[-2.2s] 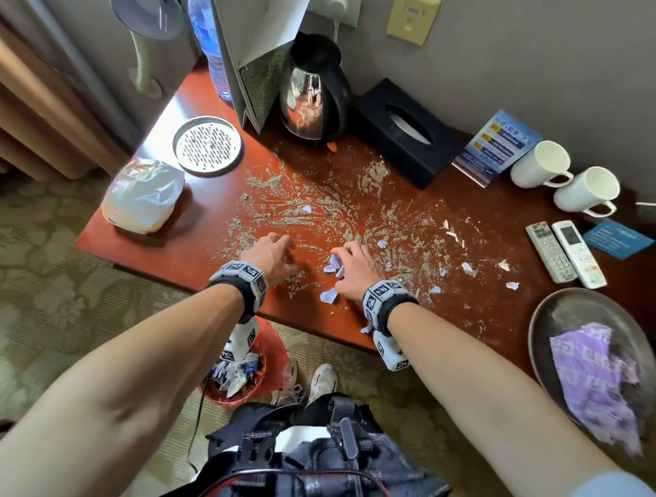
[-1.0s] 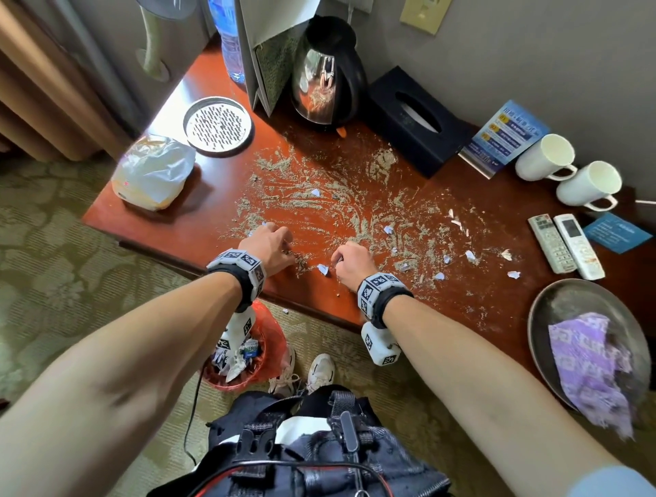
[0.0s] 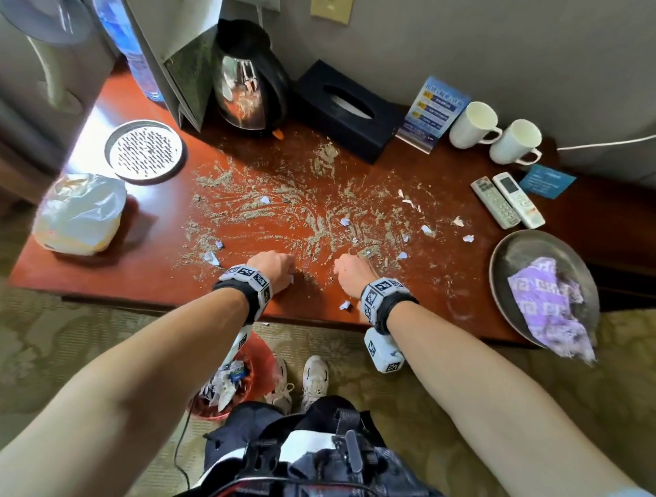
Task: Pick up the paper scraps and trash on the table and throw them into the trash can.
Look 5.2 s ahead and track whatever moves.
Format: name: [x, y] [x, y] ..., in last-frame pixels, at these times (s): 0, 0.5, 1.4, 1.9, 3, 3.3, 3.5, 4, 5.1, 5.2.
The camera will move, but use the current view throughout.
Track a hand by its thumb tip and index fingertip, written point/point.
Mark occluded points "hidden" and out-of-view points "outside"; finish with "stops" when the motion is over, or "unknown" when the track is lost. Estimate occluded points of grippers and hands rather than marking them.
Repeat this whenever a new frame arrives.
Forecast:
left hand: [287, 272]/[289, 272] [324, 256]/[314, 258] [341, 230]/[341, 213] [345, 219]/[343, 218] [356, 225]/[354, 229] [357, 234]/[359, 242] [366, 242]/[363, 237] [371, 248]/[366, 245] [378, 242]/[375, 243] [377, 243]/[375, 241]
right hand: [347, 263]/[338, 272] [326, 257]/[329, 268] [380, 244]/[383, 259] [401, 238]/[392, 246] [404, 252]/[409, 229] [405, 247]/[403, 235] [405, 244]/[405, 244] [411, 239]/[411, 257] [412, 253]/[410, 259] [411, 253]/[410, 258]

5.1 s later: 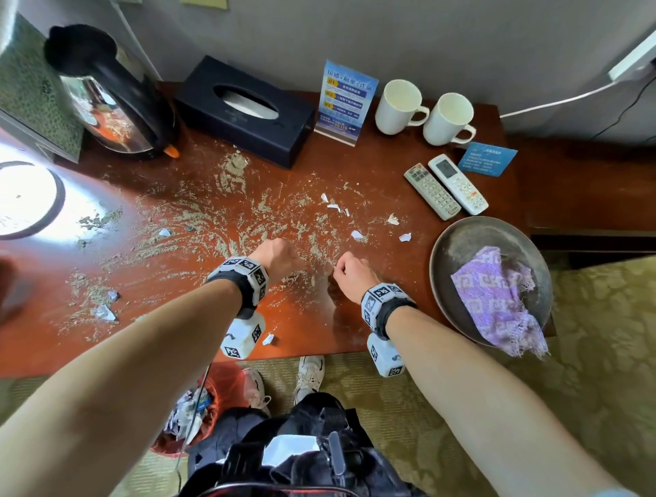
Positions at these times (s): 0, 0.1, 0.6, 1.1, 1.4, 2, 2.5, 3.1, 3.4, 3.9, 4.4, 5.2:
left hand: [298, 261]/[290, 265] [297, 263]/[289, 263] [296, 243]/[305, 252] [314, 238]/[322, 246] [359, 228]/[355, 225] [399, 218]/[393, 207] [396, 218]/[384, 210] [378, 219]/[369, 219] [349, 217]/[342, 223] [192, 292]/[177, 320] [42, 493]/outside [138, 433]/[142, 442]
right hand: [339, 266]/[340, 272] [338, 267]/[339, 272] [357, 247]/[358, 268] [385, 236]/[381, 237] [399, 234]/[407, 230] [410, 239]/[414, 234] [411, 243]/[418, 235] [412, 243]/[415, 248] [377, 228]/[379, 237] [248, 281]/[252, 295] [109, 440]/[123, 434] [159, 402]/[180, 406]

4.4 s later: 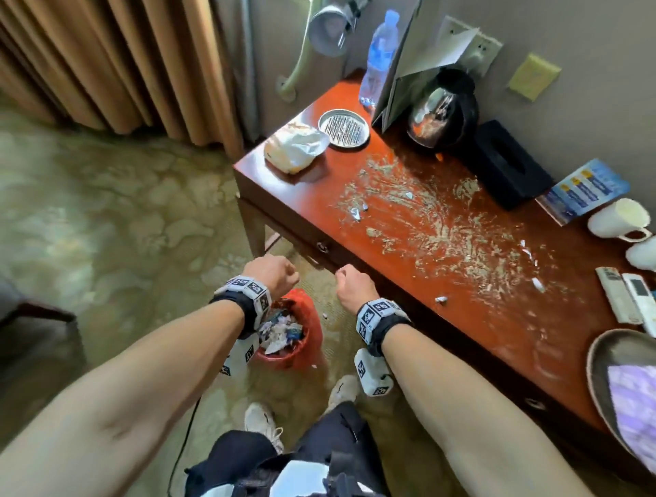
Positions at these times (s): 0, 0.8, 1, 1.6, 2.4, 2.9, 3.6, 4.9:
left hand: [296, 272]/[285, 284] [274, 310]/[269, 319] [275, 317]/[265, 323] [278, 326]/[268, 308] [340, 289]/[335, 270] [409, 286]/[401, 268] [431, 277]/[425, 262] [541, 281]/[540, 279]
right hand: [339, 274]/[337, 281] [296, 302]/[302, 317] [291, 312]/[296, 322] [291, 321]/[294, 316] [395, 311]/[398, 301] [448, 308]/[450, 297] [449, 288]/[445, 292] [579, 306]/[565, 298]

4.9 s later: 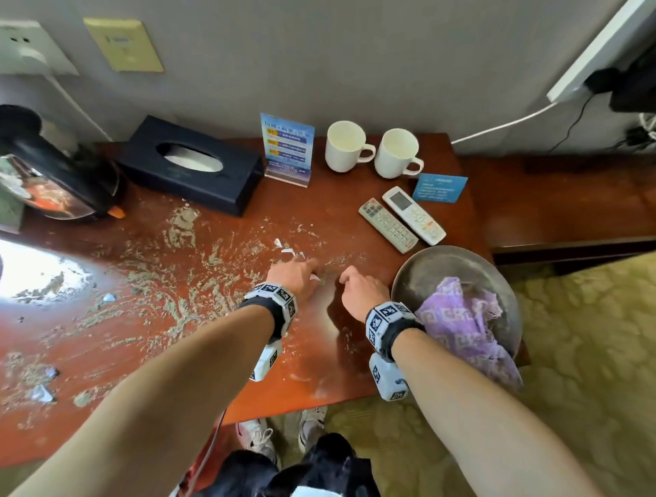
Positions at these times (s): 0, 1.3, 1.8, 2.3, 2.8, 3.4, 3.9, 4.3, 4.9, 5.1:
left hand: [315, 275]/[317, 268] [144, 310]/[144, 328] [41, 372]/[44, 371] [25, 389]/[32, 377] [45, 386]/[36, 377] [41, 389]/[43, 388] outside outside outside outside
right hand: [355, 284]/[344, 278] [207, 287]/[209, 291] [129, 320]/[128, 309] [104, 297]/[113, 293] [105, 294]/[110, 294] [73, 358]/[82, 358] [25, 428]/[52, 423] outside outside [133, 485]/[143, 488]

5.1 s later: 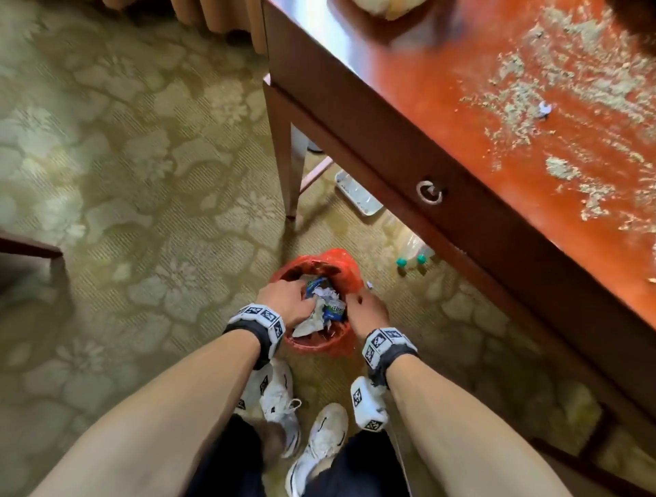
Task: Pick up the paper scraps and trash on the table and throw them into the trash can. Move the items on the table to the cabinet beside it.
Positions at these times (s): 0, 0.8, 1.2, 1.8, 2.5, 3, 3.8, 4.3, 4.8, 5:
white and orange plastic tissue pack: [390, 7] [390, 7] [390, 7] [390, 7] [390, 7] [390, 7] outside outside [415, 32] [424, 32]
left hand: [313, 295]/[304, 296] [312, 303]/[306, 281] [322, 296]/[314, 268] [397, 87]/[384, 55] [554, 2]/outside outside outside outside outside outside
right hand: [351, 294]/[350, 306] [332, 319]/[335, 300] [367, 313]/[374, 289] [502, 159]/[509, 128] outside [651, 28]/[643, 28] outside outside outside outside

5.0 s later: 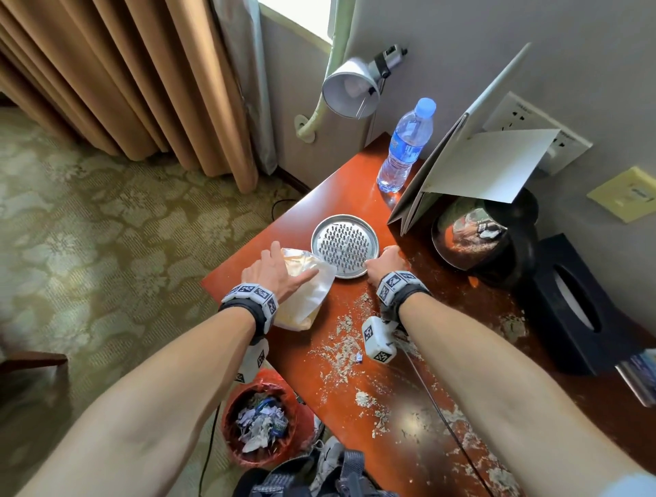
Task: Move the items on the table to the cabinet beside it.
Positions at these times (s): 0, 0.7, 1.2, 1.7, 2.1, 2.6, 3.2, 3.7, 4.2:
white and orange plastic tissue pack: [302, 288] [302, 303] [323, 303] [444, 336] [567, 449] outside outside outside outside
round perforated metal tray: [344, 246] [350, 251] [385, 284] [502, 360] outside outside outside outside outside
left hand: [316, 266]/[275, 243] [301, 280]/[284, 263] [330, 281]/[318, 257] [466, 317]/[450, 285] [615, 436]/[596, 390] outside outside outside outside
right hand: [369, 265]/[381, 256] [384, 260]/[385, 263] [427, 286]/[424, 284] [570, 384]/[560, 378] outside outside outside outside outside

